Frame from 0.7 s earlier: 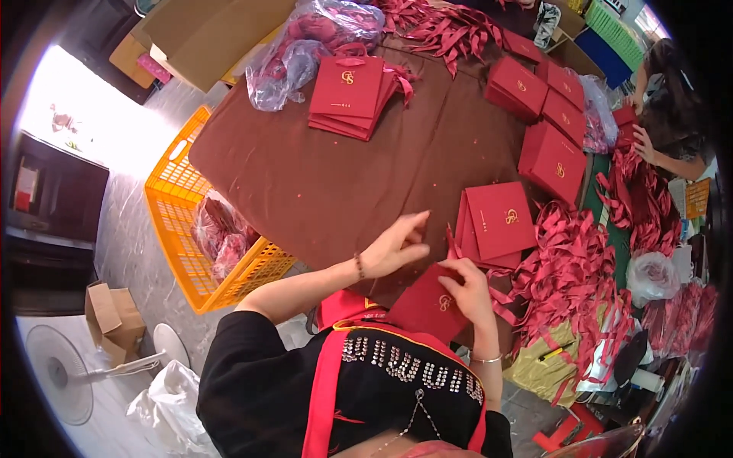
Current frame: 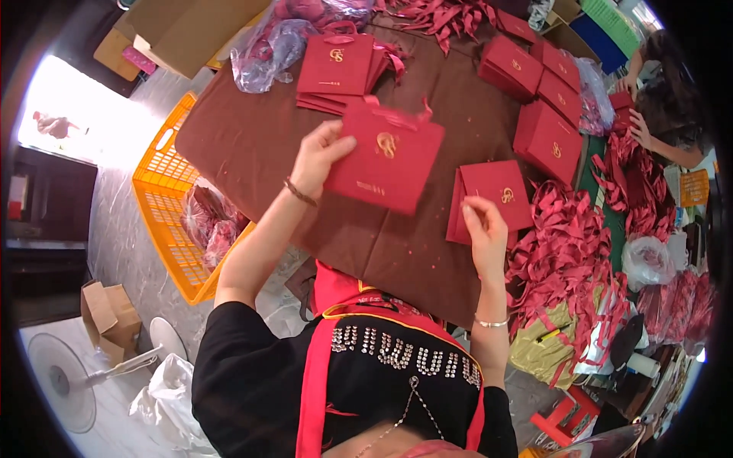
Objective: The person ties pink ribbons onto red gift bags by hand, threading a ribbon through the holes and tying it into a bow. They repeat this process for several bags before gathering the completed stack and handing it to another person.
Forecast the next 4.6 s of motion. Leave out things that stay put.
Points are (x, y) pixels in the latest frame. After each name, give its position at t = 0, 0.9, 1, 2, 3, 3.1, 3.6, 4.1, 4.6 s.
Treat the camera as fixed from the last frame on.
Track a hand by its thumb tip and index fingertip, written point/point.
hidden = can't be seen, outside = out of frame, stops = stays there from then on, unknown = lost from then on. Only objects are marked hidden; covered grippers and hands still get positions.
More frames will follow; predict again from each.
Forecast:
red gift bag with ribbon handles: (386, 155) (330, 61) (327, 65) (329, 87) stops
small stack of flat red gift bags: (495, 197) (491, 205) (489, 204) (485, 165) (474, 160) (478, 162) (492, 167) stops
left hand: (350, 136)/(352, 125) (309, 54)/(308, 44) (365, 67)/(372, 57) (460, 159)/(463, 130) (448, 158)/(448, 126) (454, 158)/(456, 126) (513, 265)/(533, 259) (556, 285)/(561, 287) (621, 266)/(641, 249)
right hand: (470, 210)/(470, 200) (523, 222)/(531, 211) (521, 226)/(531, 215) (490, 217)/(498, 204) outside outside (489, 389)/(494, 378) (581, 390)/(581, 383) (601, 340)/(601, 330)

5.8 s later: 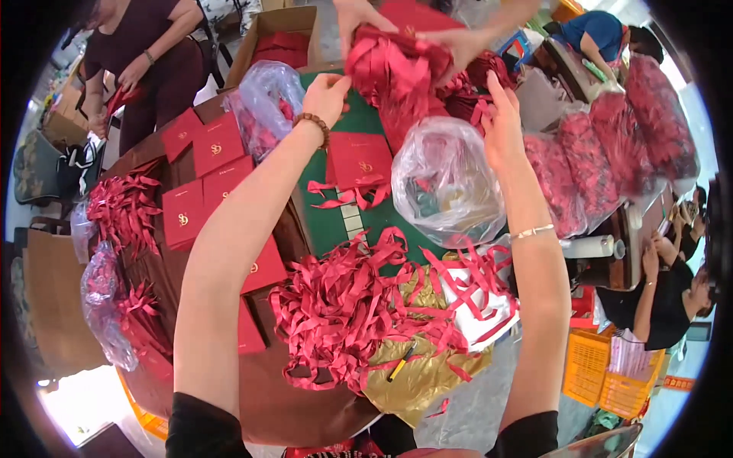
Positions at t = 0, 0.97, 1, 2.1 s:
thick bundle of ribboned red gift bags: (399, 66) (331, 256) (326, 261) (191, 292)
left hand: (351, 82)/(346, 85) (320, 285)/(297, 234) (313, 292)/(289, 242) (185, 310)/(179, 292)
right hand: (494, 80)/(499, 83) (365, 271)/(355, 220) (356, 277)/(346, 228) (204, 306)/(173, 262)

